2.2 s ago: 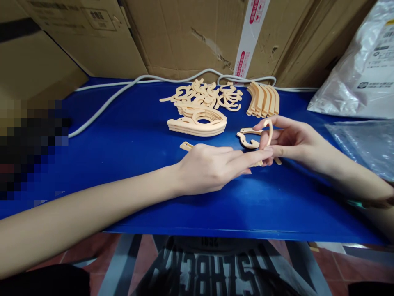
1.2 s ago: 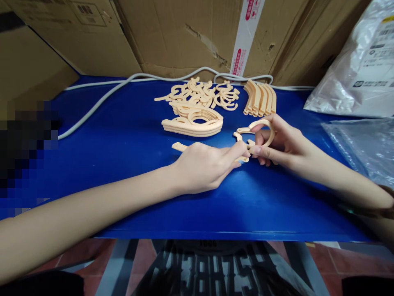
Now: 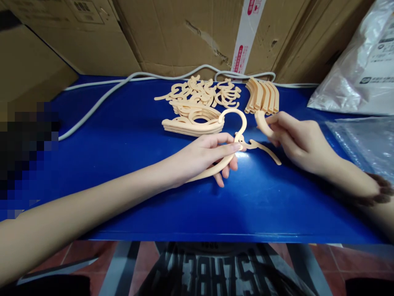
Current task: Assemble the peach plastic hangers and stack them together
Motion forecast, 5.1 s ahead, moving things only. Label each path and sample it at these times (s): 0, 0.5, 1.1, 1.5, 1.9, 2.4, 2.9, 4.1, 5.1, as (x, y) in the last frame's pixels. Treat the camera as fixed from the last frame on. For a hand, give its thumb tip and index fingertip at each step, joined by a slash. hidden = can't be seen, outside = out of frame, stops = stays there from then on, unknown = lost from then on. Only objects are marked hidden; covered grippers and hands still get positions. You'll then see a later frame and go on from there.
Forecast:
peach plastic hanger hook: (241, 119) (246, 124) (244, 132) (244, 131) (244, 131) (247, 132) (251, 130) (251, 134) (252, 135)
peach plastic hanger arm: (267, 129) (264, 152) (261, 149) (261, 150) (258, 155) (258, 155) (260, 155) (259, 156) (261, 159)
left hand: (244, 146)/(241, 155) (248, 149)/(244, 159) (244, 144)/(246, 159) (243, 144)/(243, 159) (243, 143)/(242, 159) (246, 148)/(246, 162) (250, 154)/(252, 156) (246, 155)/(249, 156) (261, 165)/(251, 167)
right hand: (269, 127)/(264, 133) (252, 157)/(255, 159) (254, 153)/(251, 152) (256, 156)/(246, 150) (255, 159)/(245, 155) (255, 156)/(252, 154) (257, 152)/(257, 152) (257, 156)/(255, 155) (254, 161)/(249, 157)

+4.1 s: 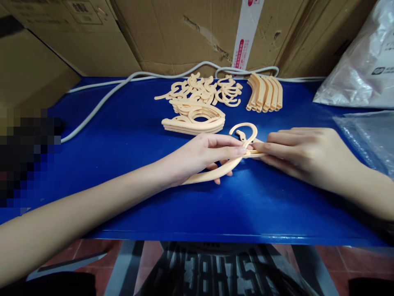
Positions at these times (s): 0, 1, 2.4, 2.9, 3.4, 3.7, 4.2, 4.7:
peach plastic hanger hook: (252, 132) (253, 132) (257, 131) (259, 136) (262, 139) (263, 138) stops
peach plastic hanger arm: (262, 154) (264, 157) (261, 160) (260, 164) (260, 168) stops
left hand: (248, 153)/(251, 154) (263, 163)/(252, 166) (250, 160)/(245, 161) (247, 164)/(249, 166) (247, 166)/(245, 168) (247, 168)/(246, 168) (249, 167)/(242, 168) (249, 165)/(242, 167)
right hand: (259, 154)/(257, 153) (256, 160)/(251, 155) (258, 158)/(257, 157) (262, 158)/(255, 160) (258, 167)/(256, 168) (259, 168)/(249, 165) unknown

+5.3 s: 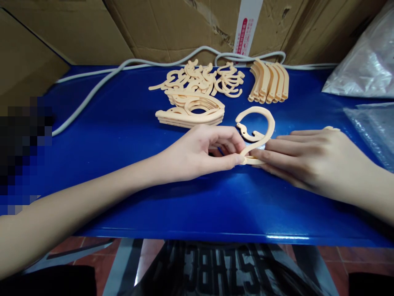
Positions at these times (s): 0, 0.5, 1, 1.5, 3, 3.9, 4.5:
peach plastic hanger hook: (270, 124) (269, 125) (268, 125) (267, 125) (275, 120) (279, 125) (278, 124)
peach plastic hanger arm: (261, 162) (261, 162) (263, 162) (265, 162) (259, 153) (262, 157) (261, 158)
right hand: (261, 158)/(256, 158) (259, 162)/(255, 159) (258, 162)/(256, 161) (259, 165)/(251, 161) (271, 146)/(257, 147) (263, 155)/(259, 158) (264, 157)/(259, 158)

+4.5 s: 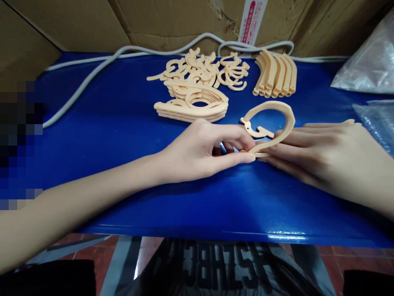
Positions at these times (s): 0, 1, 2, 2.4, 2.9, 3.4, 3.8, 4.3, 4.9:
peach plastic hanger hook: (289, 118) (286, 118) (288, 119) (294, 114) (285, 109) (287, 110) (298, 121) (302, 113) (306, 110)
peach plastic hanger arm: (218, 156) (217, 158) (216, 158) (216, 156) (214, 152) (215, 152) (214, 151) (214, 151) (215, 147)
left hand: (257, 159)/(254, 160) (248, 157)/(248, 159) (246, 159)/(247, 161) (256, 157)/(251, 160) (256, 155)/(247, 156) (256, 157)/(249, 158) (254, 158)/(249, 162) (257, 155)/(253, 156) (257, 156)/(255, 154)
right hand: (271, 155)/(263, 156) (267, 158)/(260, 158) (268, 162)/(251, 155) (269, 157)/(250, 150) (263, 154)/(253, 146) (267, 152)/(254, 150) (267, 155)/(258, 155) (274, 153)/(265, 154) (273, 155)/(254, 154)

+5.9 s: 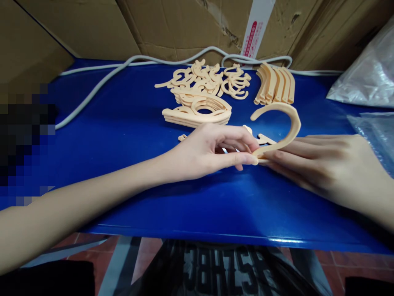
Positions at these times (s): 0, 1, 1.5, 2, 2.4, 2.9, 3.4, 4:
peach plastic hanger hook: (294, 122) (295, 122) (287, 115) (293, 118) (299, 132) (300, 137) (289, 120) (285, 114)
peach plastic hanger arm: (219, 154) (217, 156) (215, 152) (216, 150) (217, 152) (218, 154) (214, 148) (211, 150)
peach plastic hanger arm: (261, 168) (264, 162) (263, 158) (264, 159) (265, 161) (263, 166) (261, 158) (260, 154)
left hand: (261, 164)/(258, 160) (261, 161)/(251, 161) (259, 155)/(250, 155) (258, 156)/(253, 155) (252, 162)/(258, 163) (253, 165)/(258, 166) (253, 152)/(255, 154) (253, 145)/(252, 153)

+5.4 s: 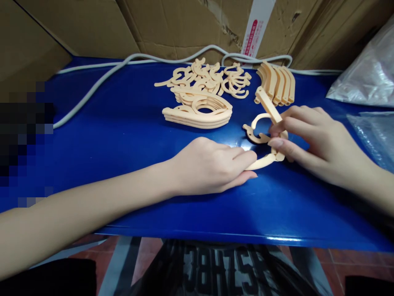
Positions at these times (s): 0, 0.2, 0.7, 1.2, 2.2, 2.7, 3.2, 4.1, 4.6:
peach plastic hanger hook: (263, 117) (264, 117) (270, 132) (267, 141) (263, 146) (262, 145) (264, 147) (280, 135) (274, 133)
peach plastic hanger arm: (254, 165) (251, 163) (263, 159) (264, 159) (263, 163) (264, 162) (267, 168) (281, 169) (283, 164)
peach plastic hanger arm: (273, 112) (273, 109) (269, 121) (265, 129) (264, 135) (263, 134) (266, 136) (281, 124) (278, 127)
thin notched peach hanger extension: (265, 138) (265, 138) (265, 138) (265, 138) hidden hidden hidden (270, 144) (255, 149)
left hand: (255, 169)/(242, 161) (252, 167)/(241, 161) (248, 157)/(239, 153) (245, 156)/(240, 152) (246, 158)/(241, 151) (247, 159)/(242, 152) (249, 167)/(244, 165) (251, 173)/(252, 165) (245, 159)/(248, 152)
right hand: (268, 141)/(270, 144) (273, 137)/(272, 142) (278, 134)/(273, 141) (275, 136)/(272, 145) (272, 143)/(269, 153) (271, 141)/(269, 150) (275, 140)/(273, 150) (277, 131)/(274, 129) (278, 128)/(268, 123)

